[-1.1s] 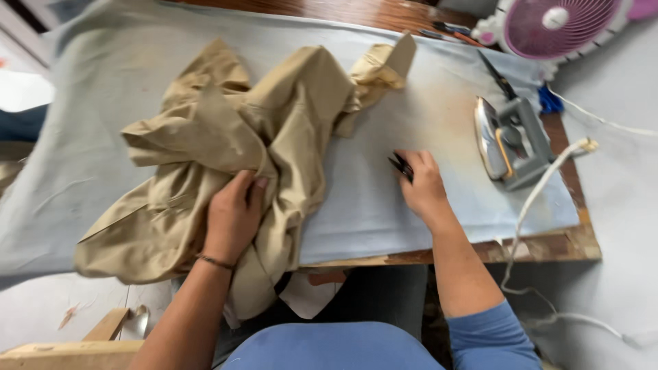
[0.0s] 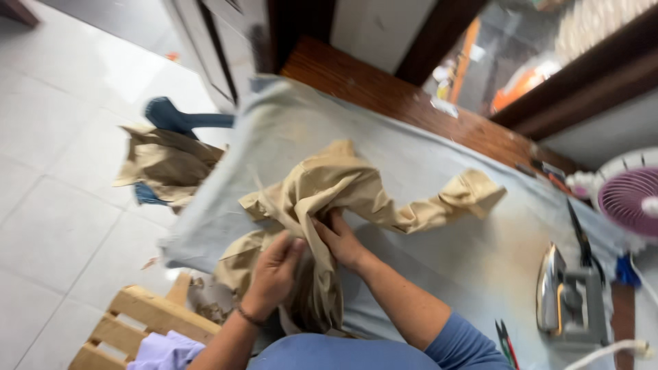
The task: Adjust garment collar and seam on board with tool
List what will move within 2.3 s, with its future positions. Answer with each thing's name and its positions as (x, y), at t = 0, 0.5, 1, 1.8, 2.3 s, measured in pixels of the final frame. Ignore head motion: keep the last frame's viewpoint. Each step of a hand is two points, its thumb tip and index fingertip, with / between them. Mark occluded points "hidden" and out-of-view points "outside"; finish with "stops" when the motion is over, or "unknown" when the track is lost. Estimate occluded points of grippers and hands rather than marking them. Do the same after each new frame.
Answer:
khaki shirt: (314, 211) (127, 202) outside (62, 252) outside
right hand: (317, 221)/(316, 205) (187, 244)/(176, 240) (265, 252)/(260, 249) (37, 210)/(51, 209) (187, 215)/(187, 223)

